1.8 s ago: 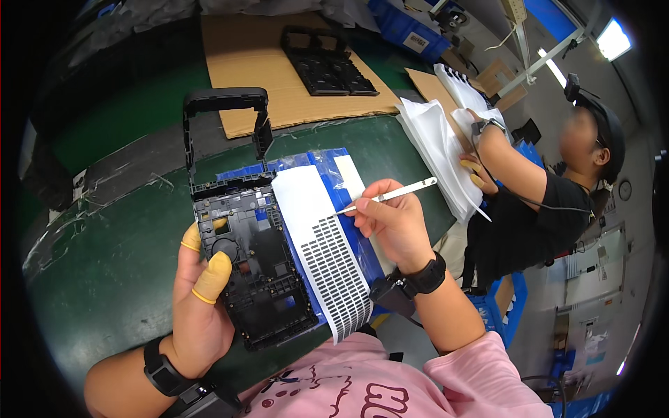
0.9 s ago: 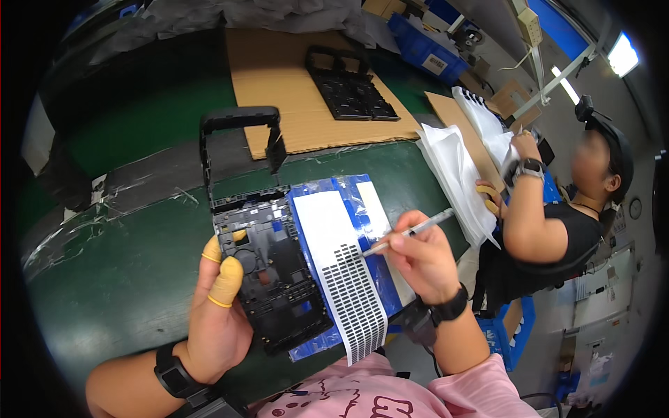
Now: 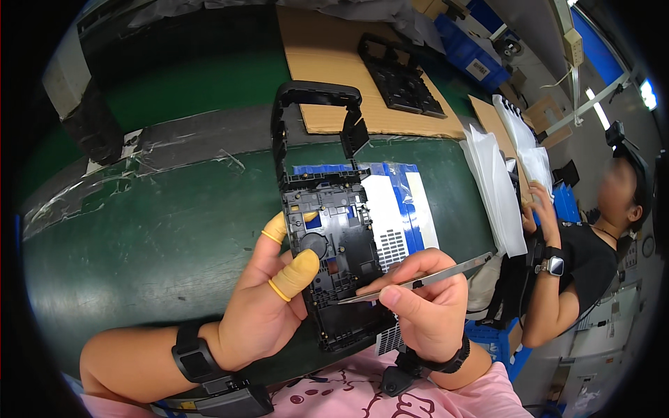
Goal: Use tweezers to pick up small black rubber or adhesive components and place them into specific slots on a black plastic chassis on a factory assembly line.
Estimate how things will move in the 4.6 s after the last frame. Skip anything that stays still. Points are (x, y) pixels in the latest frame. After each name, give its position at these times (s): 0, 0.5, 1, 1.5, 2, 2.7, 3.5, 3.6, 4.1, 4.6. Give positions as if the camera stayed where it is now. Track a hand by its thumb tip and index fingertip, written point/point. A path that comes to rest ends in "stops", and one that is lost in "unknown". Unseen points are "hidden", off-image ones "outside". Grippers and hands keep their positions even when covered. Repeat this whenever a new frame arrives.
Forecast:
metal tweezers: (416, 282) (414, 278) (412, 276) (429, 255) (435, 228) (437, 230) (404, 228) stops
black plastic chassis: hidden hidden (329, 221) (322, 214) (316, 191) (315, 195) (322, 202) stops
right hand: (388, 294)/(396, 275) (384, 291)/(390, 270) (381, 288)/(393, 270) (409, 264)/(411, 247) (407, 237)/(410, 230) (417, 238)/(420, 230) (372, 238)/(377, 219) (371, 239)/(375, 220) (366, 241)/(370, 220) (375, 235)/(378, 218)

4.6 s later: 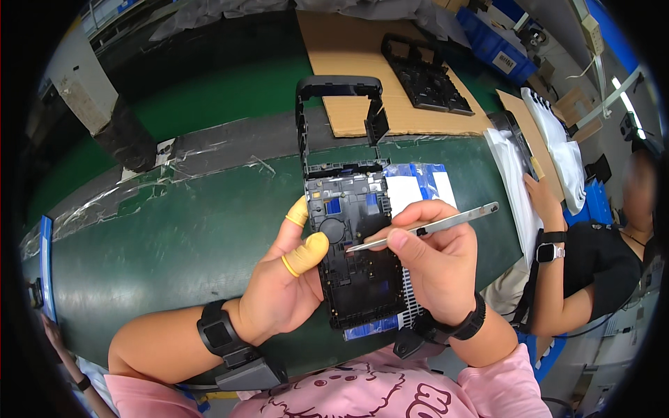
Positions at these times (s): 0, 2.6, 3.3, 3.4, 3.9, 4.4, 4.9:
metal tweezers: (424, 229) hidden (465, 183) (465, 181) (459, 177) (462, 202) (460, 213)
black plastic chassis: (348, 207) (192, 77) (192, 77) (192, 77) hidden hidden hidden
black plastic chassis: (412, 75) (412, 75) (407, 73) (406, 72) (363, 73) (328, 231) (347, 207)

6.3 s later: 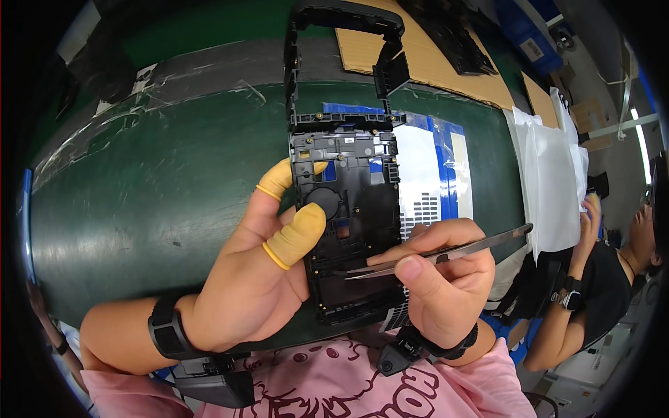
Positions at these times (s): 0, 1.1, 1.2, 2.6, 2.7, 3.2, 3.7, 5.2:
metal tweezers: (441, 255) (452, 261) (493, 226) (440, 235) (437, 233) (431, 230) (428, 230) (508, 220)
black plastic chassis: (345, 178) (344, 178) (332, 167) (343, 186) (341, 186) (341, 185) (341, 184) outside
black plastic chassis: (444, 31) (444, 31) (444, 31) (444, 31) (444, 31) (444, 31) (444, 31) (410, 14)
left hand: (309, 206)/(318, 157) (342, 293)/(312, 163) (329, 283)/(299, 154) (311, 232)/(311, 165) (310, 231)/(311, 166) unknown
right hand: (403, 270)/(416, 240) (419, 270)/(429, 244) (466, 226)/(475, 207) (397, 246)/(413, 215) (396, 240)/(412, 212) (394, 237)/(409, 209) (387, 237)/(401, 209) (502, 219)/(505, 207)

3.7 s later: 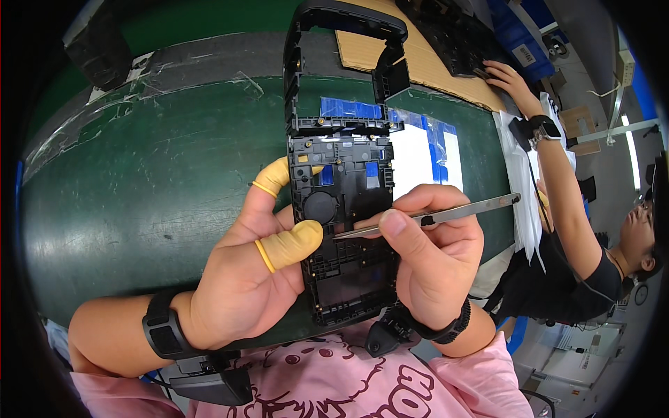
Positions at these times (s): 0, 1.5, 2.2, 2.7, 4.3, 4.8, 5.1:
metal tweezers: (429, 218) (497, 216) (470, 204) (466, 201) (422, 262) stops
black plastic chassis: (343, 176) outside outside hidden hidden hidden hidden
black plastic chassis: (443, 38) (397, 15) (498, 176) (384, 160) (325, 189) stops
left hand: (315, 222)/(312, 154) (387, 12)/(366, 10) (298, 197)/(302, 151) (216, 214)/(232, 169) (287, 230)/(298, 181) (290, 229)/(295, 180) (340, 297)/(293, 185)
right hand: (389, 226)/(403, 199) (492, 214)/(494, 203) (449, 199)/(450, 195) (443, 198)/(445, 189) (398, 265)/(405, 238) (398, 259)/(403, 237) (392, 263)/(402, 236)

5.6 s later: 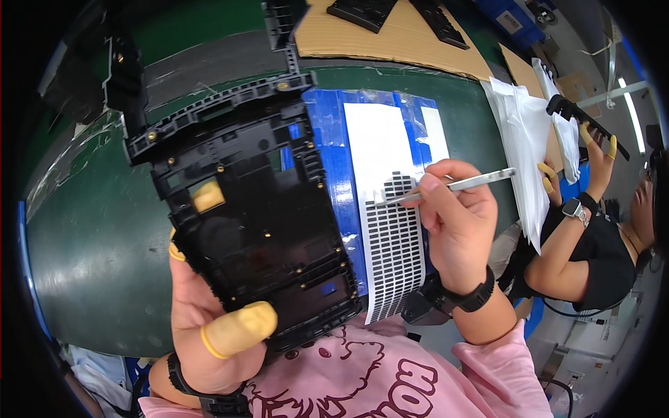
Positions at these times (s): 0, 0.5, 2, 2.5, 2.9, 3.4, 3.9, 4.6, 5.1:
metal tweezers: (450, 187) (445, 184) (409, 264) (408, 259) (410, 253) (399, 250) (492, 232) (494, 233) (409, 256)
black plastic chassis: (238, 172) (248, 175) (303, 200) (302, 198) (296, 201) (290, 210) (292, 213) (308, 212) (298, 205)
left hand: (270, 316)/(204, 194) (266, 310)/(214, 190) (314, 342)/(273, 209) (316, 339)/(273, 208) (269, 303)/(277, 206) (243, 250)/(269, 209) (274, 260)/(274, 210) (254, 243)/(286, 207) (252, 270)/(274, 210)
right hand: (430, 180)/(432, 167) (419, 179)/(417, 167) (378, 271)/(389, 235) (375, 260)/(390, 229) (385, 250)/(391, 225) (369, 259)/(380, 221) (501, 223)/(497, 195) (508, 223)/(495, 204) (384, 263)/(393, 230)

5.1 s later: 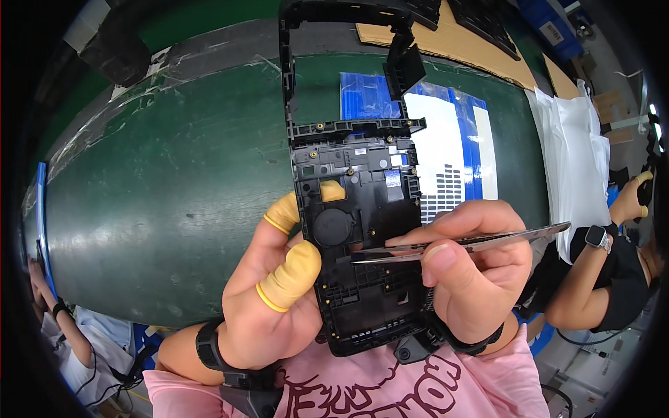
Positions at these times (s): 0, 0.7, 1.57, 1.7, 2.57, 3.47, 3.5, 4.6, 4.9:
metal tweezers: (462, 245) (463, 246) (460, 243) (460, 242) (453, 238) (508, 233) (520, 232) (519, 220) (501, 186)
black plastic chassis: (358, 183) (359, 180) (358, 178) (359, 178) hidden (343, 187) (345, 188) hidden hidden
left hand: (305, 243)/(328, 187) (308, 257)/(328, 186) (314, 269)/(327, 185) (315, 267)/(327, 184) unknown
right hand: (440, 249)/(448, 218) (429, 256)/(438, 225) (428, 249)/(437, 218) (426, 249)/(436, 218) (428, 243)/(438, 209) (511, 221)/(502, 192) (528, 222)/(518, 194) (497, 214)/(492, 202) (480, 186)/(481, 182)

